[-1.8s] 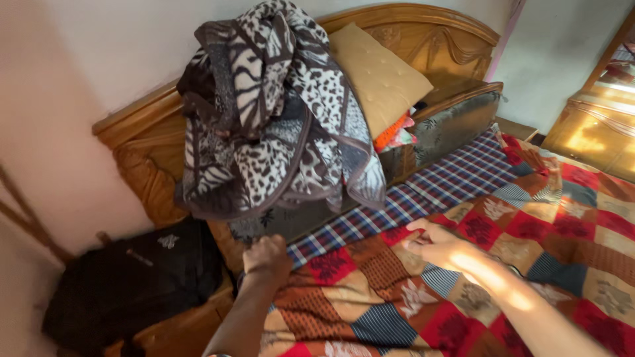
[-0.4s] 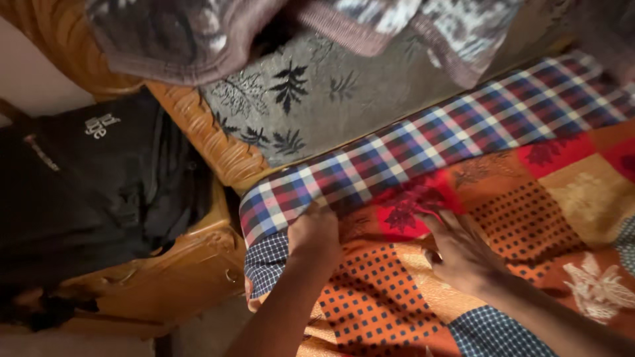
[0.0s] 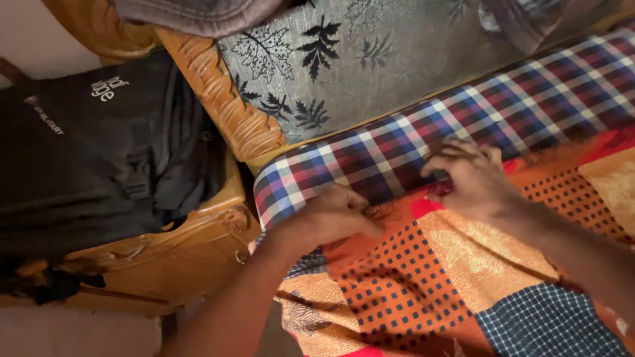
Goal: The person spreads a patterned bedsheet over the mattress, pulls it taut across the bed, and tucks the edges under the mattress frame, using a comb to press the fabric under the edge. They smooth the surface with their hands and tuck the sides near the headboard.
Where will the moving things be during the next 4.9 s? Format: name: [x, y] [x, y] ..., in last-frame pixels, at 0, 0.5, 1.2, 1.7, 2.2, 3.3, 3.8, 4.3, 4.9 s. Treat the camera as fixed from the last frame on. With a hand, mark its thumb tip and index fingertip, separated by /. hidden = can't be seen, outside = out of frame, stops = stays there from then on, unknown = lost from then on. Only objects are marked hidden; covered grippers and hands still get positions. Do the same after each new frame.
red and orange patchwork bedsheet: [456, 263] [431, 259] [403, 239] [403, 215] [418, 212] [512, 253] outside outside outside
left hand: [381, 233]/[366, 232] [335, 209]/[329, 199] [263, 171]/[260, 155] [258, 157]/[276, 146] [262, 168]/[265, 160] [348, 183]/[363, 159] [511, 337]/[514, 291] outside unknown
right hand: [431, 202]/[431, 175] [455, 209]/[462, 189] [407, 184]/[416, 173] [389, 131]/[400, 114] [355, 152]/[349, 150] [418, 250]/[421, 222] outside outside unknown

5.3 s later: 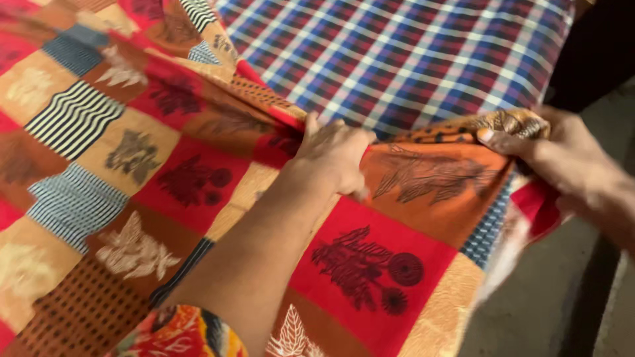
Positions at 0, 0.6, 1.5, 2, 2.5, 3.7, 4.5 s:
red and orange patchwork bedsheet: [208, 198] [312, 178] [340, 144] [335, 118] [363, 100] [451, 30] [400, 19]
left hand: [365, 200]/[370, 135] [440, 145]/[439, 118] [439, 135]/[444, 124] [430, 127]/[420, 124] [437, 75]/[424, 83] outside outside
right hand: [482, 137]/[488, 135] [549, 175]/[550, 146] [488, 159]/[477, 129] [505, 139]/[487, 140] [517, 98]/[514, 107] [575, 13]/[584, 22] [490, 11]/outside

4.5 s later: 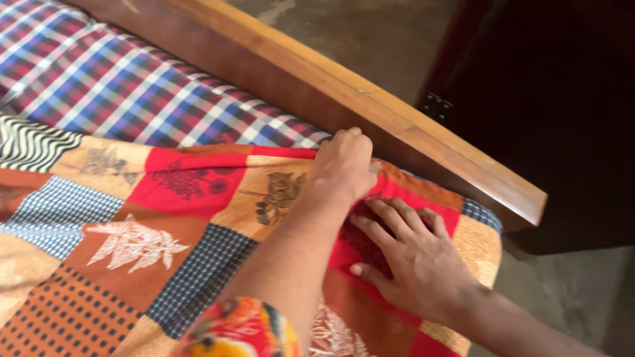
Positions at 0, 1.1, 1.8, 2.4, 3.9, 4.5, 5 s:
red and orange patchwork bedsheet: [228, 248] [49, 195] [106, 150] [85, 158] [97, 261] [181, 311] [196, 324]
left hand: [379, 166]/[365, 150] [91, 115]/[72, 115] [173, 85]/[123, 55] [154, 81]/[146, 68] [215, 247]/[167, 250] [225, 244]/[174, 247] [223, 243]/[172, 247]
right hand: [358, 260]/[358, 209] [172, 153]/[198, 147] [212, 83]/[213, 69] [168, 93]/[168, 69] [262, 184]/[252, 150] [267, 190]/[244, 154] [258, 188]/[224, 152]

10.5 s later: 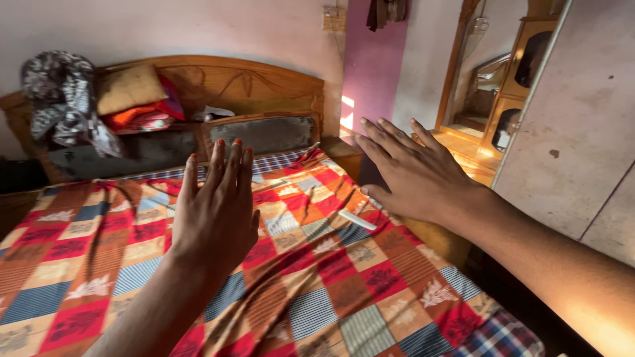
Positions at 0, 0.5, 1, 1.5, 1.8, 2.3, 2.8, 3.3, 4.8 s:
red and orange patchwork bedsheet: [268, 263] [268, 263] [268, 263] [268, 263] [268, 263] [268, 263] [268, 263] [304, 224] [296, 299]
left hand: [254, 210]/[245, 148] [403, 156]/[398, 107] [523, 154]/[532, 99] [529, 150]/[542, 99] [506, 143]/[516, 98] [512, 127]/[527, 74] [462, 144]/[469, 100] [331, 306]/[329, 321] outside
right hand: [365, 193]/[358, 132] [479, 153]/[473, 108] [560, 139]/[553, 99] [541, 137]/[531, 100] [504, 124]/[495, 92] [458, 98]/[455, 64] [404, 111]/[393, 79] [313, 231]/[287, 225] outside

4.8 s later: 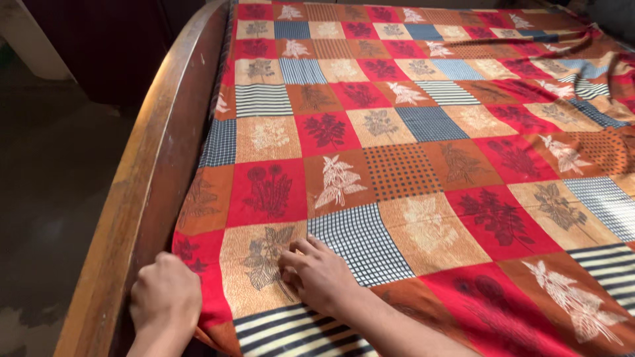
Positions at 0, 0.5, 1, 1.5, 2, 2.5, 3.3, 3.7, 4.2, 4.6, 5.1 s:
red and orange patchwork bedsheet: [417, 169] [425, 191] [410, 221] [443, 254] [480, 329] outside outside outside outside outside outside
left hand: [183, 261]/[170, 269] [185, 287]/[184, 252] [179, 315]/[169, 303] outside outside outside outside outside outside outside outside
right hand: [288, 277]/[283, 267] [297, 330]/[277, 308] [344, 331]/[330, 297] outside/[400, 342] outside outside outside outside outside outside outside

